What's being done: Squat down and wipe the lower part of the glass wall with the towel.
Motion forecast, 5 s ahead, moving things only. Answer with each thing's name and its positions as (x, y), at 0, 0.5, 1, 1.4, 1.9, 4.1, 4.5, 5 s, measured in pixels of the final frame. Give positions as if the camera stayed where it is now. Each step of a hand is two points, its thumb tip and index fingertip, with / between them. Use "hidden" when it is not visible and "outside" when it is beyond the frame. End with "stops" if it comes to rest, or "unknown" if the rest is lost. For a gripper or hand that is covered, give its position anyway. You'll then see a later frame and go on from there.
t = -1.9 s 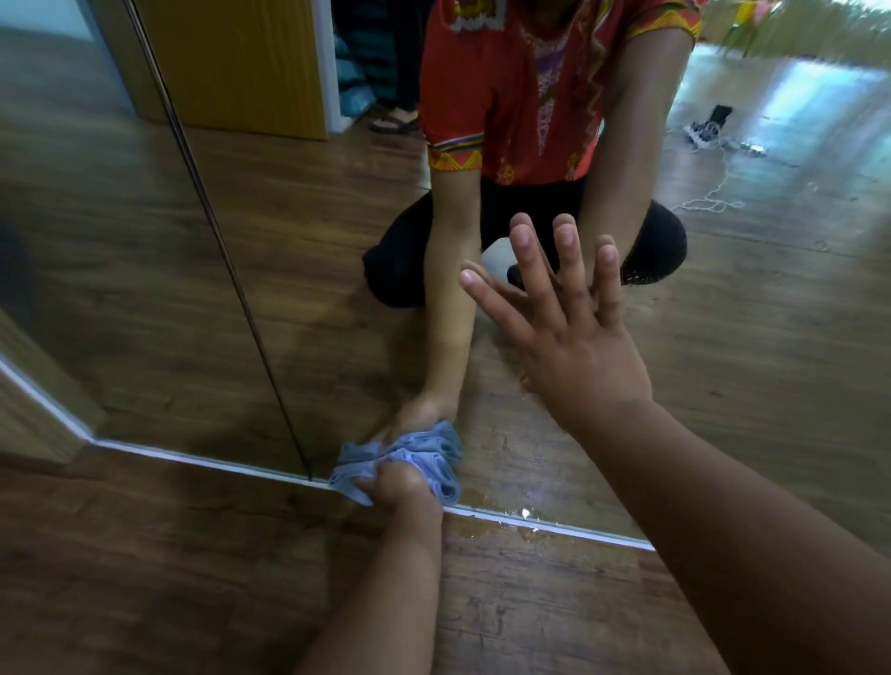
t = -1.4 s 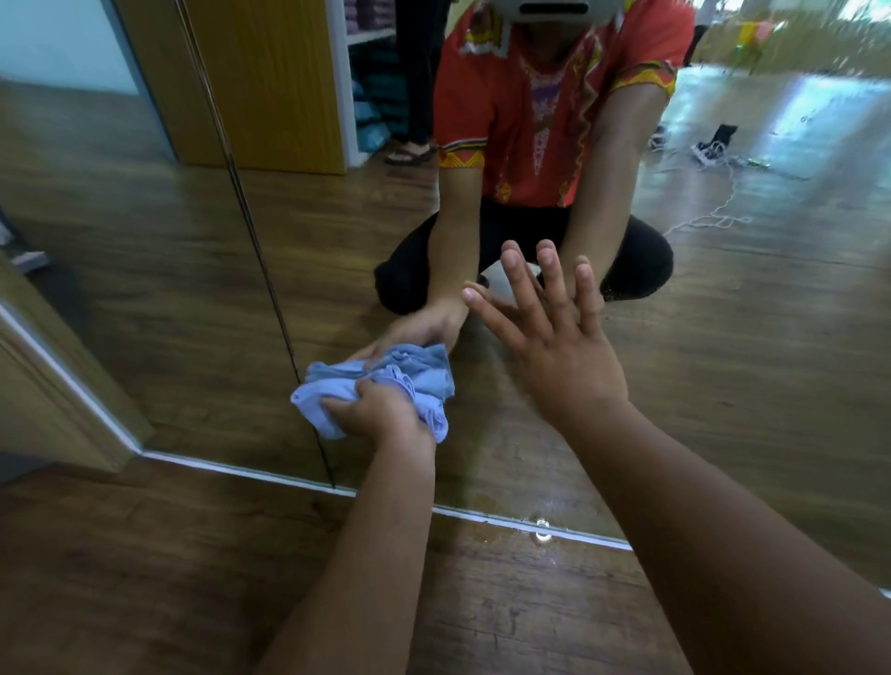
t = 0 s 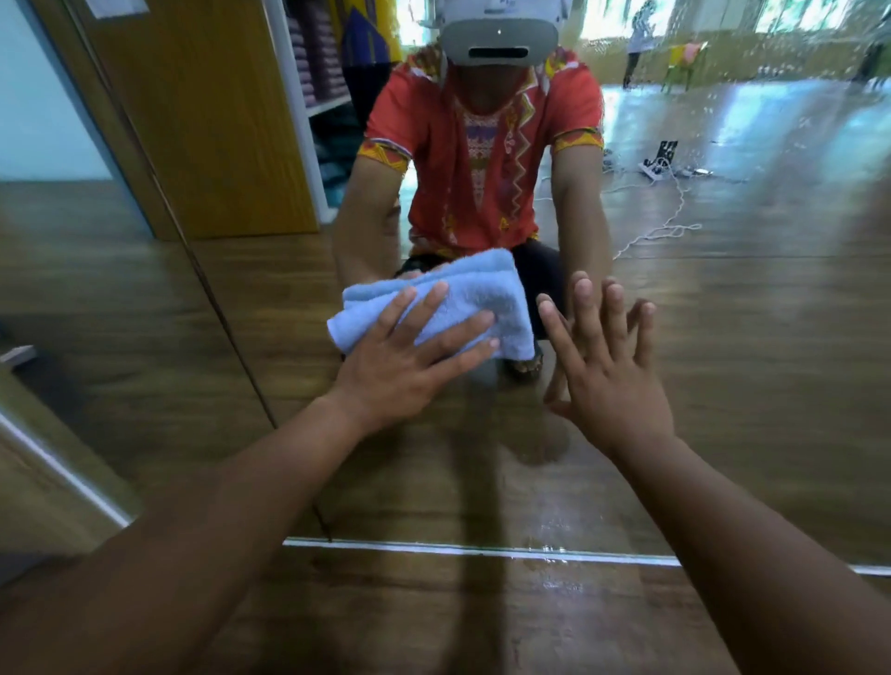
light blue towel: (434, 315) (442, 455) (441, 374) (442, 446) (449, 500) (463, 545) (447, 510) (408, 413)
left hand: (445, 349)/(487, 332) (443, 472)/(473, 466) (439, 386)/(485, 376) (448, 458)/(482, 450) (444, 514)/(480, 508) (453, 537)/(431, 550) (430, 499)/(408, 507) (420, 400)/(363, 395)
right hand: (563, 379)/(554, 297) (551, 405)/(553, 298) (571, 375)/(557, 325) (576, 408)/(536, 372) (564, 415)/(534, 373) (571, 435)/(531, 399) (568, 438)/(531, 399) (571, 449)/(544, 378)

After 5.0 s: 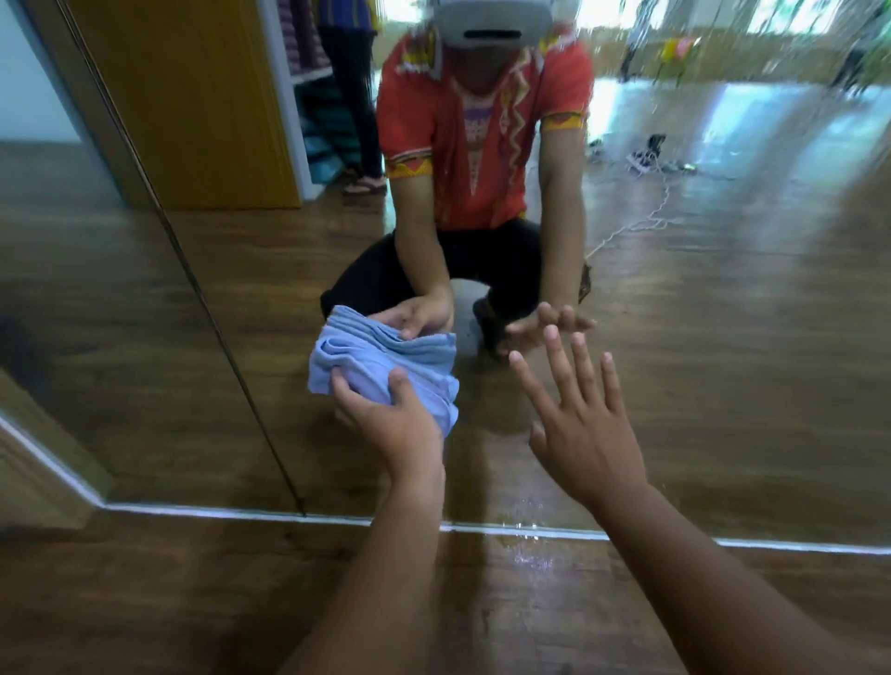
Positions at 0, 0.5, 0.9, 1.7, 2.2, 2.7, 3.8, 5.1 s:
light blue towel: (383, 379) (378, 206) outside outside outside outside outside outside
left hand: (395, 366)/(337, 360) (413, 233)/(365, 157) outside outside outside outside outside outside
right hand: (545, 420)/(521, 346) (555, 293)/(552, 177) (552, 160)/outside (534, 166)/outside (578, 169)/outside (822, 32)/outside outside outside

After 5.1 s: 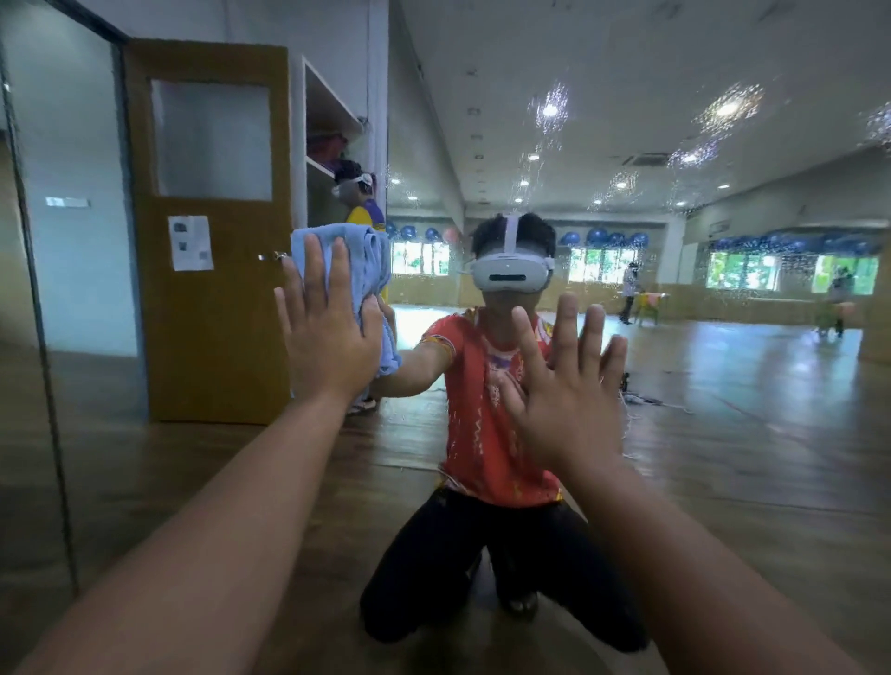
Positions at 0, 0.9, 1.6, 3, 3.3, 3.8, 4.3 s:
light blue towel: (341, 299) (338, 249) (284, 239) (389, 250) (376, 264) (508, 134) (404, 338)
left hand: (365, 299)/(333, 247) (378, 229)/(346, 169) (301, 221)/(265, 168) (420, 260)/(414, 189) (409, 273)/(403, 207) (539, 149)/(548, 70) (415, 347)/(455, 303)
right hand: (503, 368)/(526, 304) (535, 419)/(560, 299) (535, 424)/(558, 302) (537, 400)/(555, 286) (611, 368)/(643, 229) (628, 373)/(647, 239) (628, 371)/(649, 239)

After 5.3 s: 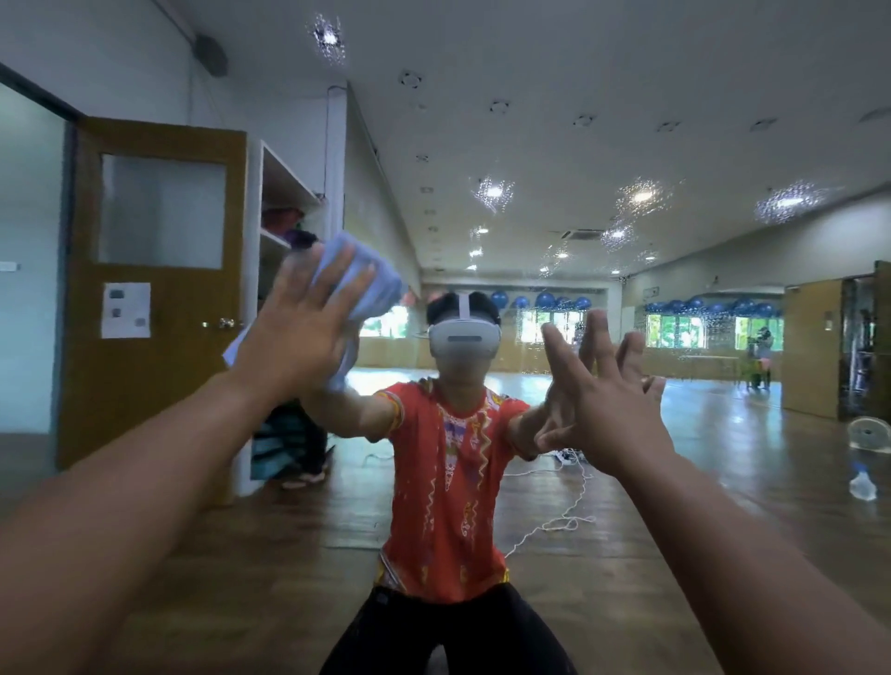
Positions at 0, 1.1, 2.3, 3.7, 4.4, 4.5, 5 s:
light blue towel: (320, 309) (499, 245) (454, 520) (468, 547) (467, 449) (478, 531) (381, 510)
left hand: (354, 309)/(370, 252) (533, 265)/(552, 208) (476, 537)/(524, 523) (488, 572)/(534, 547) (488, 474)/(528, 442) (500, 547)/(540, 520) (392, 503)/(442, 489)
right hand: (541, 446)/(548, 322) (588, 459)/(609, 321) (596, 454)/(612, 324) (562, 600)/(575, 456) stops

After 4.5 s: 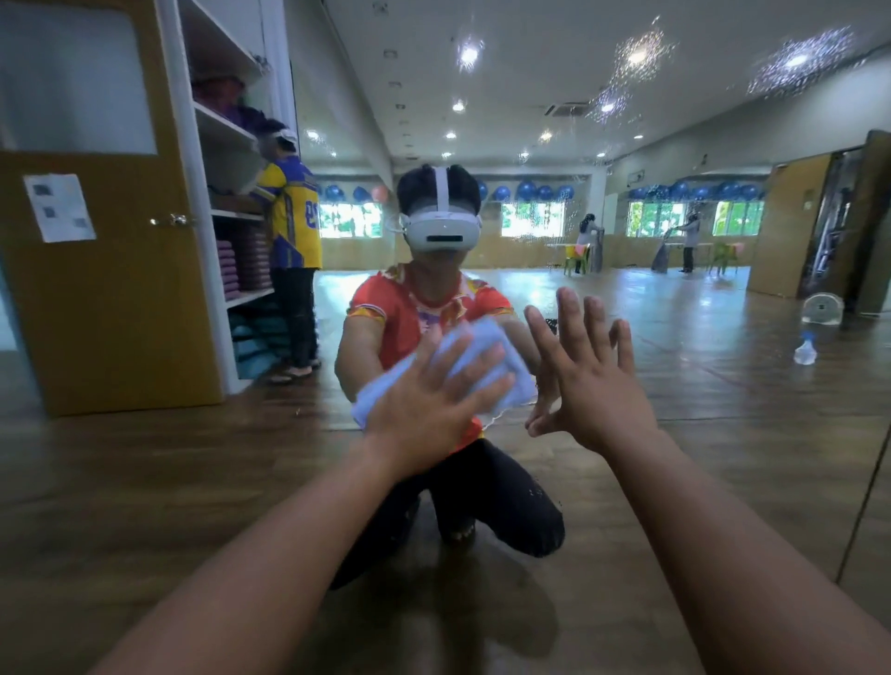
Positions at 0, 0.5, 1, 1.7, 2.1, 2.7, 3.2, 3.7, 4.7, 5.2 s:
light blue towel: (445, 381) (348, 366) (342, 322) (294, 483) (255, 302) (272, 400) (331, 319) (365, 495) (361, 582) (379, 369)
left hand: (467, 394)/(505, 367) (359, 361)/(407, 343) (386, 332)/(389, 283) (308, 470)/(357, 464) (267, 330)/(286, 271) (274, 406)/(313, 359) (340, 326)/(377, 281) (381, 528)/(420, 509) (377, 592)/(421, 583) (388, 369)/(424, 337)
right hand: (531, 435)/(541, 307) (529, 439)/(539, 309) (481, 457)/(479, 340) (441, 464)/(452, 328) (438, 465)/(450, 329) (436, 458)/(448, 326) (472, 494)/(473, 373) (488, 532)/(483, 400) (488, 527)/(487, 401) (519, 556)/(509, 454)

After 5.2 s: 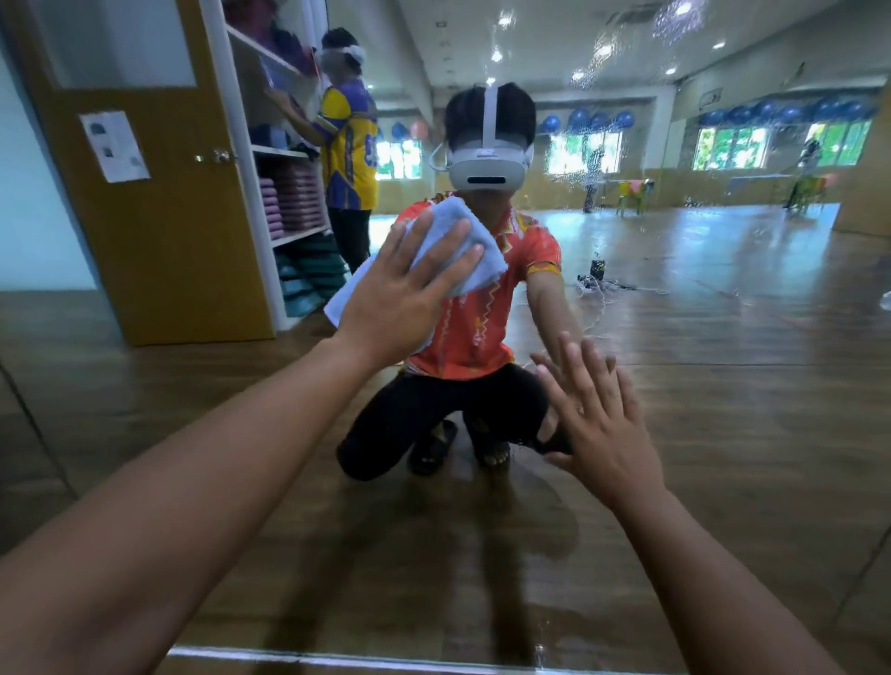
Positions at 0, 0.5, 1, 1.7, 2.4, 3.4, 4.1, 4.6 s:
light blue towel: (418, 271) (451, 352) (459, 421) (463, 517) (426, 366) (436, 470) (438, 553) (296, 451)
left hand: (427, 273)/(464, 237) (467, 379)/(512, 357) (481, 428)/(519, 420) (479, 534)/(518, 525) (437, 378)/(473, 348) (453, 479)/(484, 466) (449, 561)/(482, 547) (299, 466)/(280, 417)
right hand: (555, 464)/(549, 364) (565, 471)/(560, 366) (566, 478)/(561, 366) (562, 476)/(561, 367) (548, 496)/(540, 412) (543, 507)/(519, 435) (540, 516)/(522, 433) (495, 517)/(490, 438)

